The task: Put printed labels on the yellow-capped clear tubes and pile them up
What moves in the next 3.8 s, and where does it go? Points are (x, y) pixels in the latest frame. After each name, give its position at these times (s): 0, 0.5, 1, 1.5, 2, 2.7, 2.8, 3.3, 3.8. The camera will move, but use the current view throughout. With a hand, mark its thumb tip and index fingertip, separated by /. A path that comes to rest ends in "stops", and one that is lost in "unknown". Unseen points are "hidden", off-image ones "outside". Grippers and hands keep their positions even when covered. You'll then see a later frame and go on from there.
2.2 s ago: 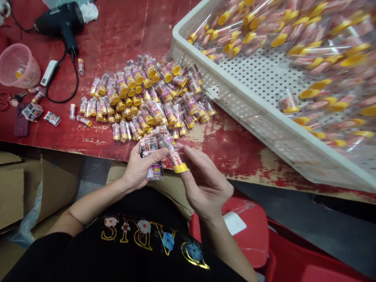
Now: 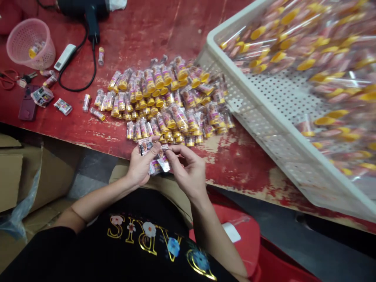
stack of printed labels: (153, 157) (199, 156) (220, 148) (217, 149) (195, 153) (188, 156) (188, 155) (188, 155) (184, 154)
yellow-capped clear tube: hidden hidden hidden (263, 147) (250, 161) (242, 163) (238, 165) (238, 165) (234, 172)
left hand: (164, 144)/(157, 141) (236, 142)/(205, 148) (257, 133)/(221, 134) (254, 131)/(217, 132) (222, 126)/(196, 135) (205, 127)/(191, 138) (207, 128)/(193, 139) (212, 140)/(199, 138) (198, 130)/(183, 141)
right hand: (165, 153)/(164, 154) (239, 141)/(235, 136) (335, 91)/(343, 87) (264, 130)/(240, 131) (242, 170)/(266, 156) (236, 167)/(235, 152) (230, 168)/(238, 151) (245, 160)/(225, 154) (266, 161)/(234, 164)

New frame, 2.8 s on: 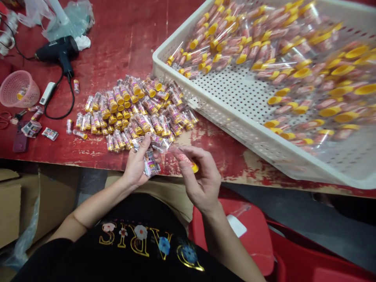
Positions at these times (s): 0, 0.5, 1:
left hand: (153, 135)/(152, 144) (161, 143)/(157, 143) (150, 137)/(147, 147)
right hand: (182, 164)/(182, 148) (188, 155)/(179, 152) (200, 152)/(188, 159)

